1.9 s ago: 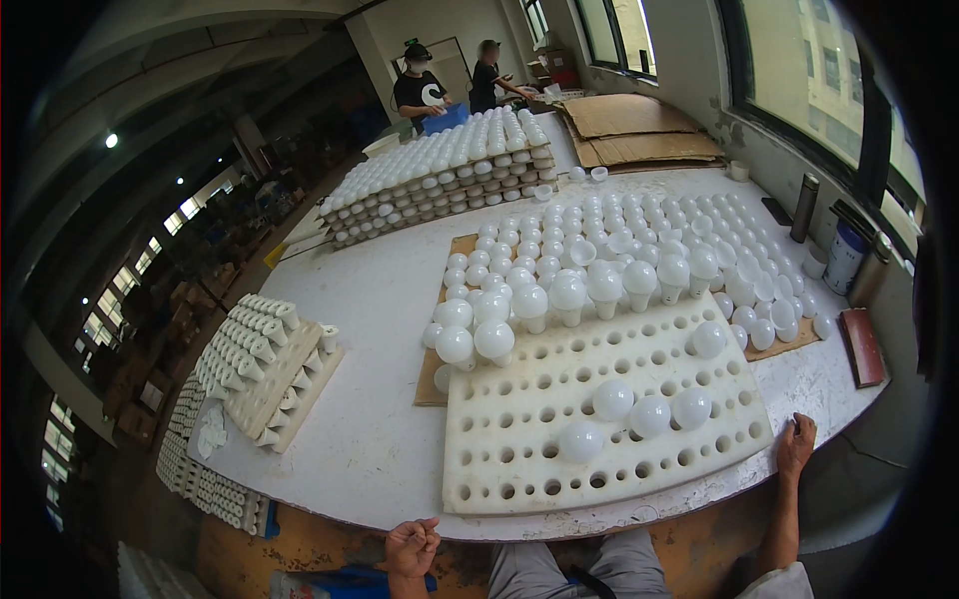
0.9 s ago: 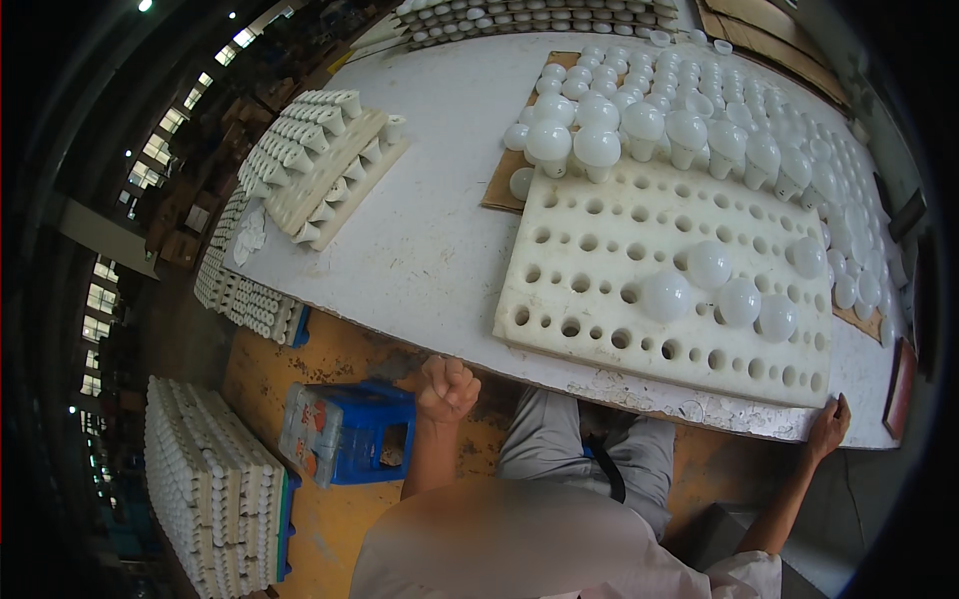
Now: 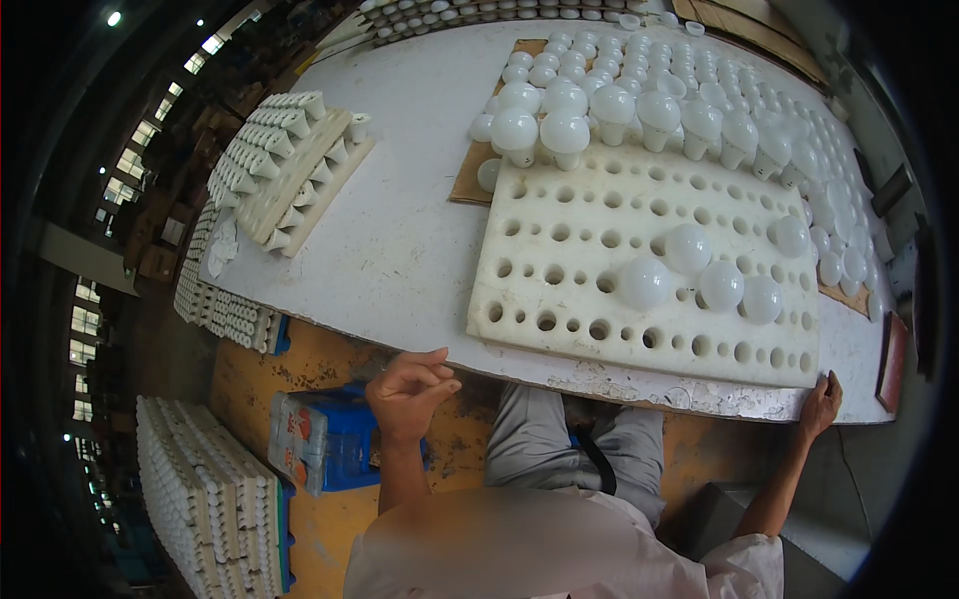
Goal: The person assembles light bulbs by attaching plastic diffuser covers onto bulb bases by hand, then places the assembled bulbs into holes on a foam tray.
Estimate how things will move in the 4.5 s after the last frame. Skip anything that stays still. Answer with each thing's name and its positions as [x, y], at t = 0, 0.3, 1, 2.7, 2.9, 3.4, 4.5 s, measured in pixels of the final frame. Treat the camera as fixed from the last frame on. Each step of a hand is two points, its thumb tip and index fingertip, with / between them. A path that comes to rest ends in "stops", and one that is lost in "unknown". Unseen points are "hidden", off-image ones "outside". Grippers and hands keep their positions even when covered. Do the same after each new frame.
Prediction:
left hand: [454, 381]/[439, 380] [461, 374]/[443, 381] [460, 376]/[453, 381] [455, 371]/[441, 387] [451, 370]/[443, 385] [470, 382]/[446, 388] [536, 477]/[502, 446]

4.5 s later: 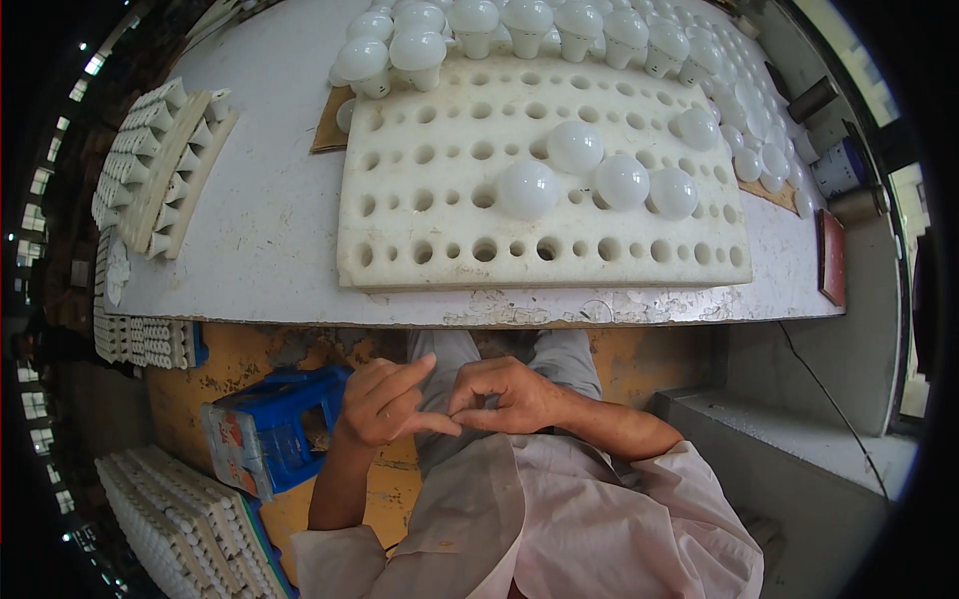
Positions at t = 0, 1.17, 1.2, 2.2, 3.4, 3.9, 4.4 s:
left hand: [457, 428]/[408, 402] [451, 443]/[428, 400] [451, 443]/[428, 400] [456, 442]/[430, 401] [455, 420]/[421, 394] [456, 384]/[436, 358] [431, 352]/[433, 337]
right hand: [464, 419]/[457, 416] [458, 435]/[453, 430] [458, 435]/[453, 430] [457, 431]/[451, 431] [473, 360]/[447, 365] [483, 361]/[454, 342] [481, 387]/[463, 316]

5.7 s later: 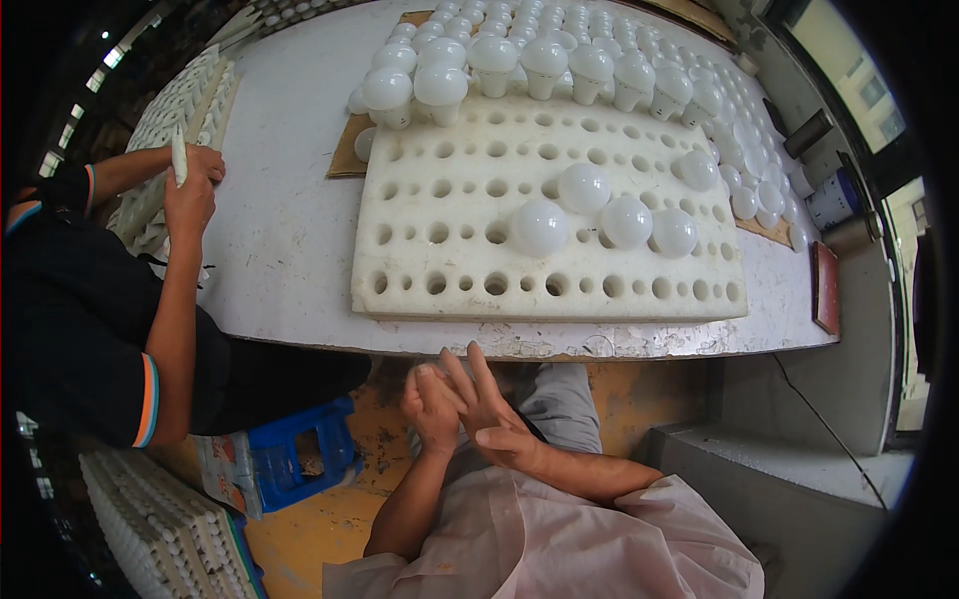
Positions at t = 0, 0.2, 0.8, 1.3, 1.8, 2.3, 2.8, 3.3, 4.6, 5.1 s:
left hand: [424, 368]/[442, 374] [424, 358]/[444, 370] [442, 372]/[444, 359] [417, 354]/[440, 365] [431, 363]/[447, 361] [383, 359]/[442, 337] [424, 389]/[430, 341] [393, 389]/[418, 348] [358, 357]/[364, 344] [340, 333]/[352, 330]
right hand: [484, 435]/[474, 344] [490, 423]/[474, 338] [485, 411]/[463, 347] [480, 427]/[460, 349] [493, 406]/[466, 343] [503, 402]/[490, 333] [446, 449]/[453, 354] [432, 492]/[424, 402] [756, 227]/[785, 212] [754, 217]/[782, 203]

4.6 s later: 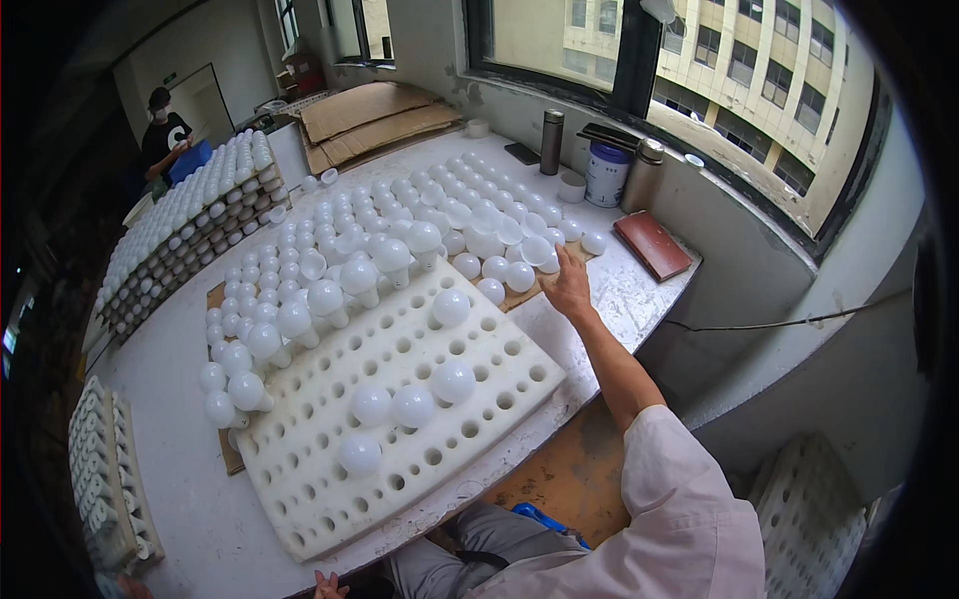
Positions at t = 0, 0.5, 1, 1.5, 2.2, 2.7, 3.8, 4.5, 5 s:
white plastic dome diffuser cover: [538, 250] [542, 253] [516, 367] [449, 446] [418, 507] [417, 514] [433, 530] stops
left hand: [322, 589]/[324, 578] [302, 580]/[311, 573] [285, 568]/[300, 565] [390, 535]/[379, 518] [408, 521]/[394, 504] [411, 528]/[406, 508] [421, 548]/[426, 541] [397, 540]/[404, 531] [425, 548]/[428, 542]
right hand: [542, 280]/[555, 244] [534, 275]/[550, 237] [526, 411]/[501, 330] [465, 479]/[437, 416] [438, 502]/[401, 489] [435, 521]/[403, 492] [431, 520]/[421, 528] [439, 501]/[420, 526] [437, 509]/[427, 533]

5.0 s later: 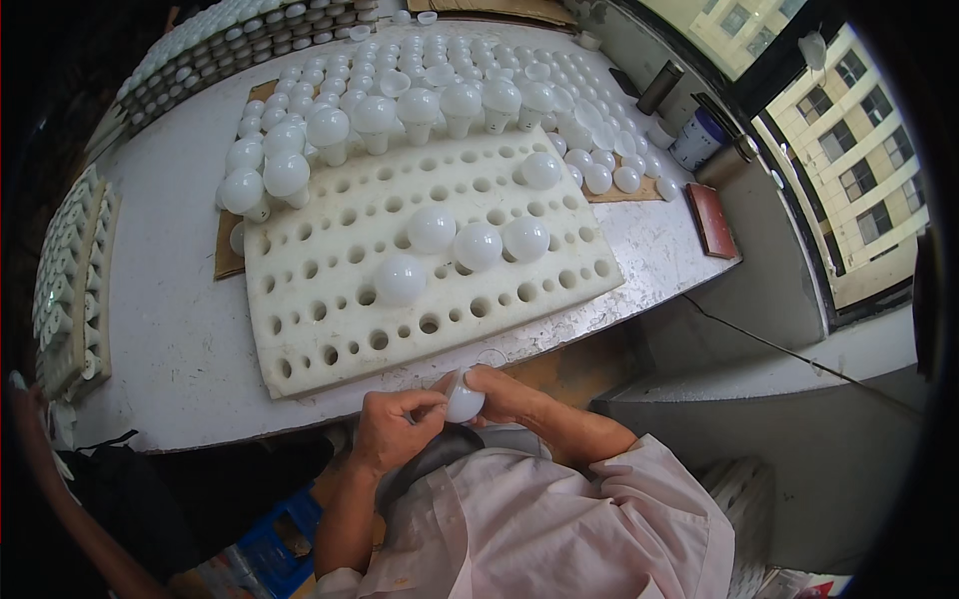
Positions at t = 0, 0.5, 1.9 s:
right hand: [465, 370]/[433, 395] [453, 387]/[437, 403] [470, 403]/[431, 377]

